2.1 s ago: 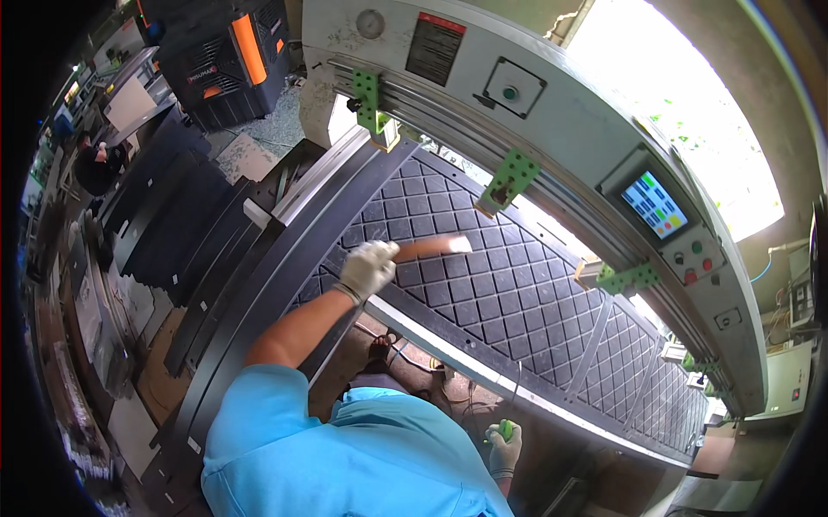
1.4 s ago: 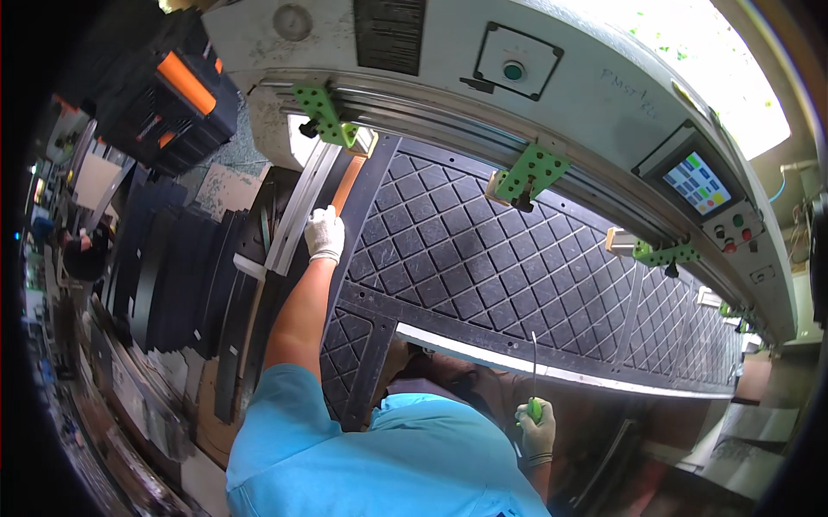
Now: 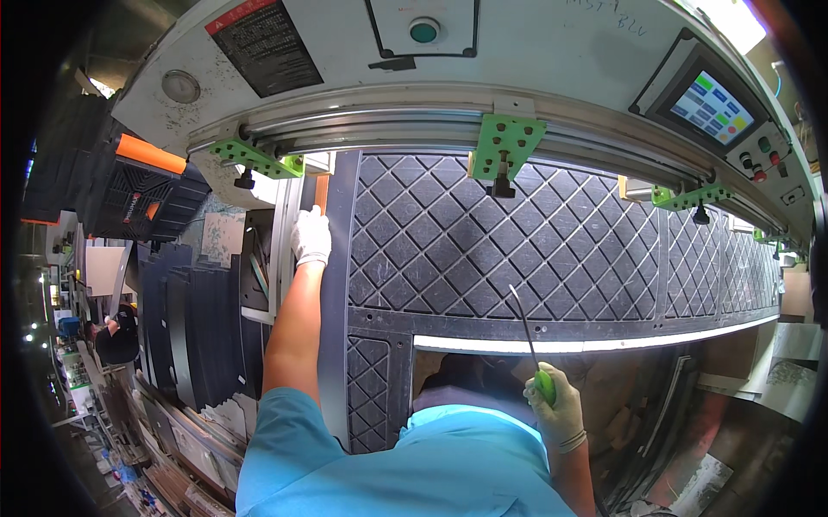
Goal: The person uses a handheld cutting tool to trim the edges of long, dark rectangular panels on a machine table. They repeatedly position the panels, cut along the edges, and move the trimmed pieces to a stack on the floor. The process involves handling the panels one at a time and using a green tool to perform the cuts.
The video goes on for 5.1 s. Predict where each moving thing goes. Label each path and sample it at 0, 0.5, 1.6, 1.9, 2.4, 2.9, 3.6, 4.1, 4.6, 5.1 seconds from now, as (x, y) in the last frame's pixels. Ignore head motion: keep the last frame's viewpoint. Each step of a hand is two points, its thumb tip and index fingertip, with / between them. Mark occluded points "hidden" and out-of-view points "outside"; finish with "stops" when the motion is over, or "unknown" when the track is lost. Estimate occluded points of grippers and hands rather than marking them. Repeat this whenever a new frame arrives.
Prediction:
orange flexible strip: (321, 193) (321, 194) (315, 206) (317, 217) stops
green air blow gun: (545, 384) (516, 304) (446, 354) (451, 357) (470, 362) (504, 379) (504, 390) (499, 396) (496, 396) (488, 410)
long dark grooved panel: (331, 304) (331, 304) (331, 304) (331, 304) (331, 304) (312, 384) (307, 381) (308, 387) stops
left hand: (323, 219)/(317, 212) (323, 216)/(321, 212) (336, 234)/(328, 221) (347, 275)/(329, 261) (358, 375)/(333, 368) (343, 409)/(328, 399) (334, 399)/(333, 398) stops
right hand: (532, 391)/(540, 369) (504, 309)/(510, 258) (438, 363)/(438, 332) (441, 369)/(441, 340) (462, 375)/(460, 342) (495, 390)/(498, 364) (494, 400)/(498, 375) (491, 405)/(495, 383) (487, 408)/(490, 382) (478, 420)/(480, 395)

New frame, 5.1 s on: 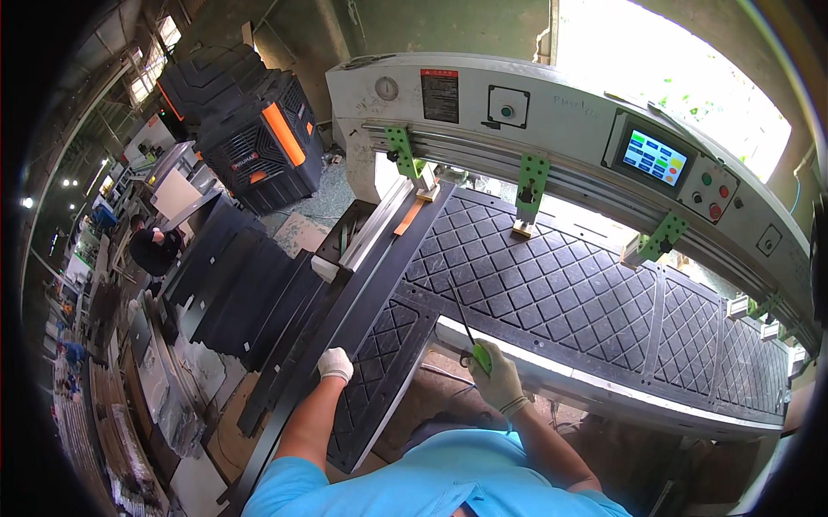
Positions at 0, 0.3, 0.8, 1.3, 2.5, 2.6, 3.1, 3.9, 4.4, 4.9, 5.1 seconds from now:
orange flexible strip: (409, 217) (409, 217) (409, 217) (435, 229) (466, 303) (474, 305) (556, 335) (604, 355) (599, 348) stops
green air blow gun: (481, 357) (487, 353) (500, 361) (464, 324) (436, 243) (439, 247) (525, 372) (613, 436) (605, 425) (469, 435) (401, 460)
long dark grooved panel: (329, 336) (329, 335) (337, 317) stops
left hand: (343, 360)/(342, 359) (346, 359)/(341, 359) (406, 265)/(389, 244) (430, 275)/(424, 257) (451, 313)/(456, 310) (460, 315)/(464, 314) (517, 339)/(525, 337) (569, 365)/(567, 359) (556, 362)/(556, 345) (400, 409)/(389, 399) (323, 450)/(314, 448)
right hand: (471, 361)/(480, 341) (477, 360)/(485, 339) (491, 371)/(500, 355) (459, 333)/(466, 315) (427, 246)/(437, 243) (429, 251)/(438, 247) (514, 377)/(526, 369) (606, 431)/(610, 426) (593, 421)/(599, 415) (465, 445)/(460, 426) (407, 463)/(400, 446)

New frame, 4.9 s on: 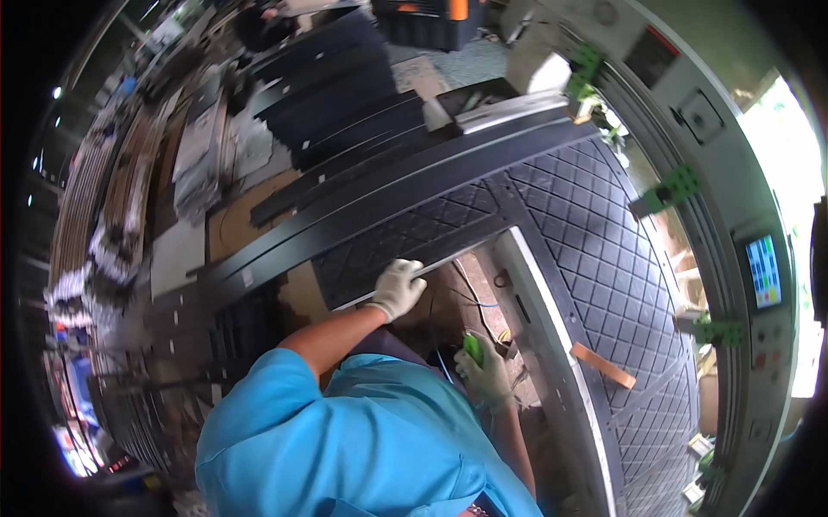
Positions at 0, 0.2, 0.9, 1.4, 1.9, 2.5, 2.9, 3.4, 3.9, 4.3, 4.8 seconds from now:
green air blow gun: (472, 349) (399, 331) (416, 248) (415, 261) (471, 233) (511, 315) (512, 292) (510, 287) (504, 285) stops
long dark grooved panel: (378, 196) (378, 196) (369, 219) (364, 232) (379, 237) (383, 253) (386, 257) (392, 249) (387, 241) (315, 285) (251, 241)
left hand: (422, 281)/(419, 266) (323, 275)/(315, 268) (208, 301)/(203, 312) (196, 313)/(205, 327) (172, 335)/(176, 343) (161, 329)/(165, 340) (153, 335)/(158, 350) (147, 336)/(154, 355) (159, 361)/(172, 379) (165, 379)/(172, 396) (143, 384)/(144, 395)
right hand: (459, 355)/(465, 335) (396, 336)/(401, 316) (405, 240)/(415, 240) (411, 249)/(413, 255) (465, 221)/(468, 228) (506, 312)/(515, 305) (510, 291)/(516, 287) (510, 290)/(518, 288) (445, 265)/(437, 261) (388, 251)/(383, 245) (284, 213)/(286, 208)

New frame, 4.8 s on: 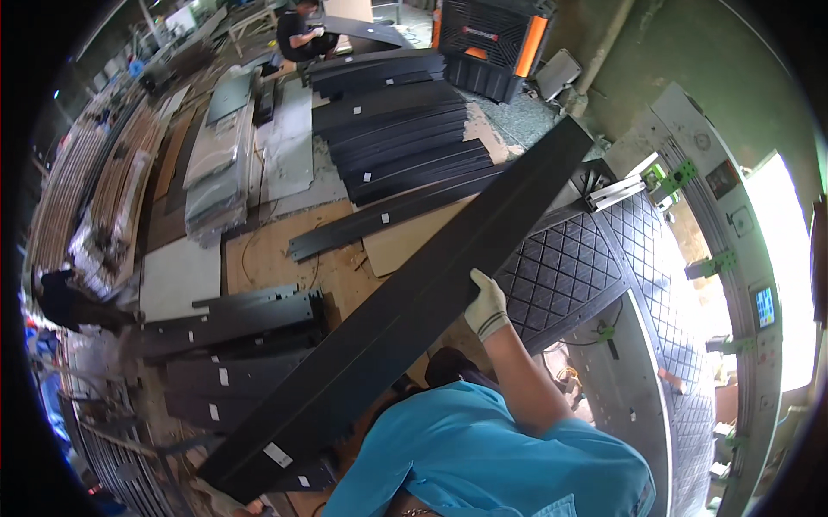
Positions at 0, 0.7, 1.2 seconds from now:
long dark grooved panel: (420, 297) (389, 232) (410, 192)
left hand: (186, 469)/(183, 479) (192, 325)/(186, 351) (242, 241)/(225, 259)
right hand: (475, 269)/(468, 263) (416, 239)/(410, 244) (432, 203)/(444, 210)

